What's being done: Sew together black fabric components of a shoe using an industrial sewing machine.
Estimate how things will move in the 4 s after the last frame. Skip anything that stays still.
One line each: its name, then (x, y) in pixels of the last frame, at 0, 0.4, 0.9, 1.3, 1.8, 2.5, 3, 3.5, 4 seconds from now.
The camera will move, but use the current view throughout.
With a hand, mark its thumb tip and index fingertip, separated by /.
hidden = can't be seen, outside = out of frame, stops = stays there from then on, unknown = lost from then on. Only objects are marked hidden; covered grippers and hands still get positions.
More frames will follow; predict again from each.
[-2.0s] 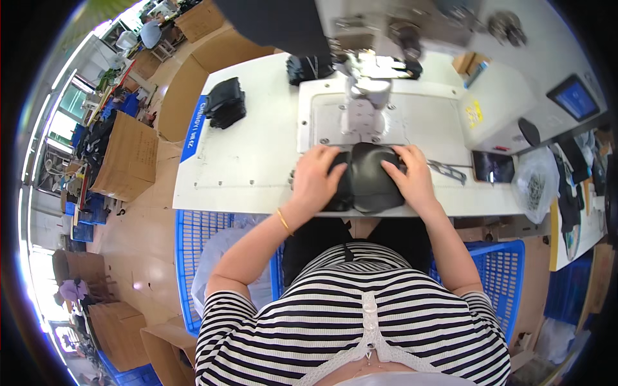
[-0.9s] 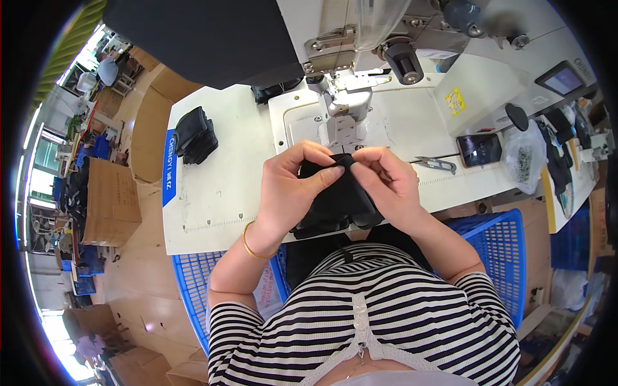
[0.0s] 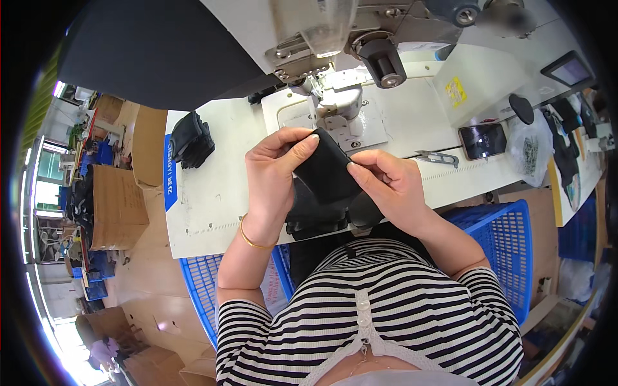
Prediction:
black fabric shoe piece: (325, 170) (324, 166) (313, 139) (311, 139) (310, 134) (309, 135) (303, 124) (318, 111) (322, 110)
left hand: (314, 142)/(311, 132) (314, 134)/(312, 126) (313, 99)/(313, 94) (310, 99)/(308, 92) (309, 95)/(307, 83) (308, 95)/(306, 79) (291, 78)/(290, 59) (308, 116)/(297, 98) (323, 132)/(322, 120)
right hand: (354, 171)/(351, 165) (353, 162)/(348, 162) (344, 133)/(338, 135) (344, 134)/(338, 137) (344, 128)/(337, 134) (344, 142)/(336, 145) (338, 126)/(331, 129) (335, 117)/(327, 121) (346, 124)/(335, 125)

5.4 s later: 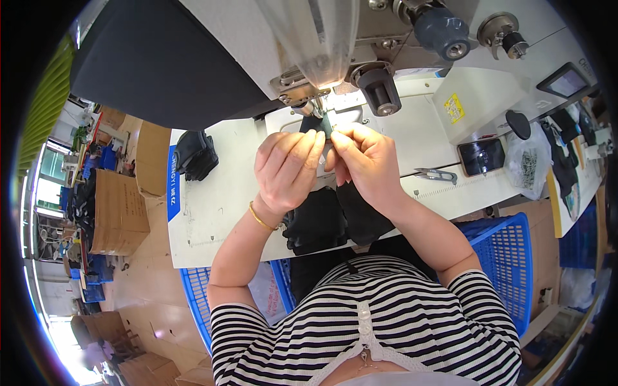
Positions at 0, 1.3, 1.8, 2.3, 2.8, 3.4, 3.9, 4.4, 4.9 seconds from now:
black fabric shoe piece: (315, 124) hidden (300, 123) (239, 175) (246, 179) stops
black fabric shoe piece: (317, 219) (317, 219) (317, 219) (317, 219) (319, 217) (333, 192) (332, 191) (338, 197) (338, 195)
black leather shoe piece: (366, 216) (366, 216) (366, 216) (351, 211) (346, 189) (376, 212) (344, 162) hidden hidden
left hand: (312, 154)/(317, 136) (309, 131)/(309, 120) (292, 133)/(293, 109) (272, 198)/(273, 179) (312, 202)/(309, 197) (319, 182)/(314, 178) (328, 177)/(324, 166) (337, 173)/(336, 163) (337, 170)/(334, 161)
right hand: (335, 136)/(326, 145) (336, 157)/(327, 167) (372, 206)/(385, 175) (376, 195)/(381, 175) (389, 176)/(388, 166) (362, 171)/(352, 165) (357, 176)/(354, 167) (351, 176)/(350, 166) (350, 173)/(350, 166)

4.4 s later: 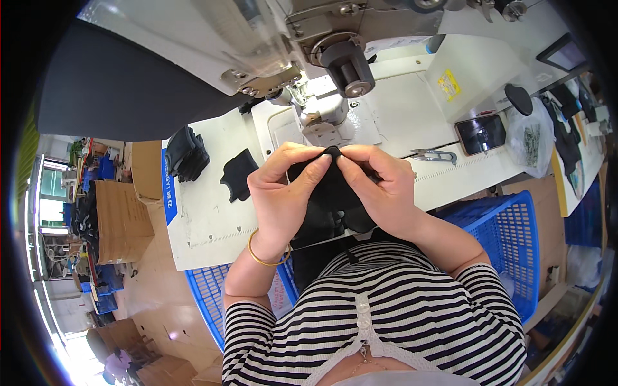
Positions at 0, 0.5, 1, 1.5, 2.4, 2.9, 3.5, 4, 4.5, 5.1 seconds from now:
black fabric shoe piece: (329, 187) (329, 185) (315, 173) (309, 167) (299, 152) (296, 149) (298, 149) (296, 145) (291, 134) (301, 132)
black leather shoe piece: hidden hidden hidden (319, 209) (293, 194) (300, 189) (308, 183) (298, 178) hidden hidden
left hand: (325, 162)/(323, 152) (325, 159)/(321, 150) (299, 146)/(296, 137) (297, 134)/(296, 125) (294, 110)/(294, 106) (288, 108)/(288, 104) (290, 107)/(291, 99) (287, 105)/(286, 95) (280, 95)/(280, 80) (307, 145)/(299, 121)
right hand: (341, 165)/(339, 154) (340, 161)/(339, 154) (345, 171)/(343, 161) (339, 168)/(336, 164) (331, 143)/(325, 146) (327, 139)/(320, 143) (331, 152)/(324, 156) (329, 147)/(323, 151) (320, 131)/(314, 135) (321, 131)/(314, 129)

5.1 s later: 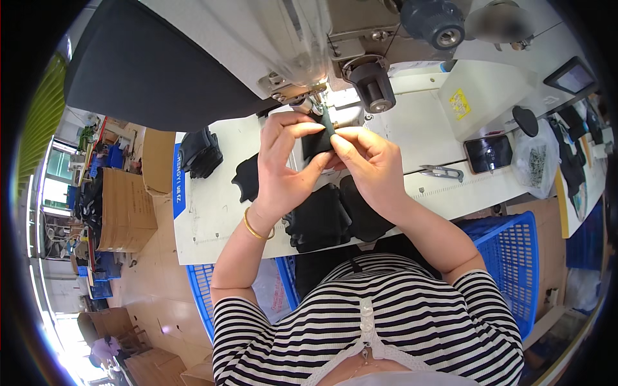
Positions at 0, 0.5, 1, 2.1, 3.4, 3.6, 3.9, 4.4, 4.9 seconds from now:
black fabric shoe piece: (317, 141) (318, 131) (315, 131) (319, 113) (301, 127) (298, 123) (251, 173) (249, 178) (249, 178)
black leather shoe piece: (367, 212) (367, 212) (367, 212) (367, 212) (367, 212) (367, 212) (367, 212) (352, 209) (363, 200)
left hand: (322, 153)/(316, 130) (319, 152)/(329, 144) (320, 160)/(330, 150) (306, 132)/(316, 121) (306, 126)/(305, 114) (298, 127)/(296, 106) (241, 175)/(243, 152) (330, 197)/(326, 182) (316, 194)/(310, 190)
right hand: (336, 141)/(330, 139) (342, 146)/(333, 149) (341, 147)/(337, 155) (336, 142)/(329, 150) (349, 177)/(348, 171) (379, 191)/(392, 163) (377, 197)/(387, 170) (387, 187)/(383, 173) (400, 171)/(397, 161)

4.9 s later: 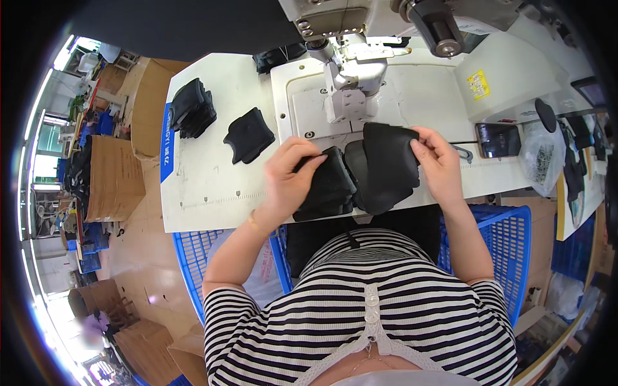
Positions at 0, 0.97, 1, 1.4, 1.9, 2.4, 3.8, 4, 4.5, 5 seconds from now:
black fabric shoe piece: (326, 183) (354, 167) (354, 167) (347, 148) (337, 132) (332, 108) (321, 100) (323, 93) (338, 88) (336, 77)
black leather shoe piece: (389, 164) (419, 164) (419, 164) (409, 136) (353, 171) (344, 146) (331, 132) (332, 123) hidden hidden
left hand: (321, 157)/(315, 152) (351, 146)/(348, 137) (351, 146)/(348, 137) (328, 124)/(326, 115) (330, 94)/(328, 89) (326, 68)/(325, 64) (314, 62)/(315, 46) (314, 52)/(313, 36) (312, 77)/(306, 53) (335, 104)/(340, 93)
right hand: (414, 142)/(412, 132) (374, 152)/(376, 145) (373, 152)/(376, 145) (375, 157)/(375, 146) (370, 138)/(362, 138) (366, 109)/(355, 113) (360, 112)/(348, 115) (359, 104)/(348, 109) (353, 94)/(342, 95) (361, 106)/(350, 103)

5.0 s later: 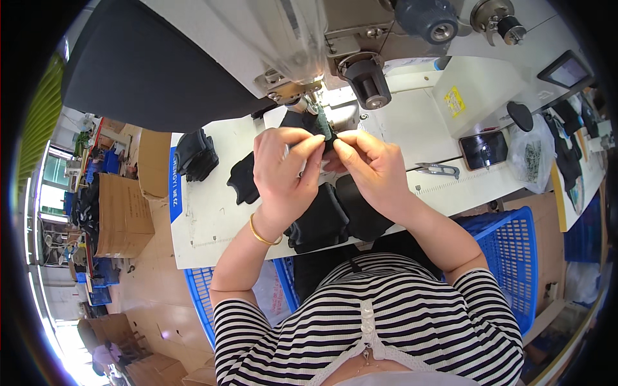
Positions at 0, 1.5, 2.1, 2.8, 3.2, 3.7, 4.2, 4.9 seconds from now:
black fabric shoe piece: (311, 126) (311, 120) (314, 109) (305, 118) (301, 122) (251, 174) (247, 178) (247, 178)
black fabric shoe piece: (319, 219) (319, 219) (319, 219) (319, 219) (319, 219) (319, 219) (323, 215) (339, 210)
black leather shoe piece: (363, 211) (363, 211) (363, 211) (363, 211) (363, 211) (346, 209) (348, 208) (363, 223)
left hand: (316, 147)/(318, 138) (305, 138)/(314, 126) (304, 123)/(306, 114) (305, 123)/(306, 114) (295, 129)/(294, 112) (256, 192)/(258, 170) (312, 192)/(311, 187) (336, 192)/(330, 185)
right hand: (339, 146)/(331, 145) (329, 132)/(321, 141) (335, 145)/(328, 154) (333, 157)/(327, 166) (376, 192)/(386, 167) (380, 189)/(383, 177) (387, 177)/(388, 168) (356, 189)/(351, 180)

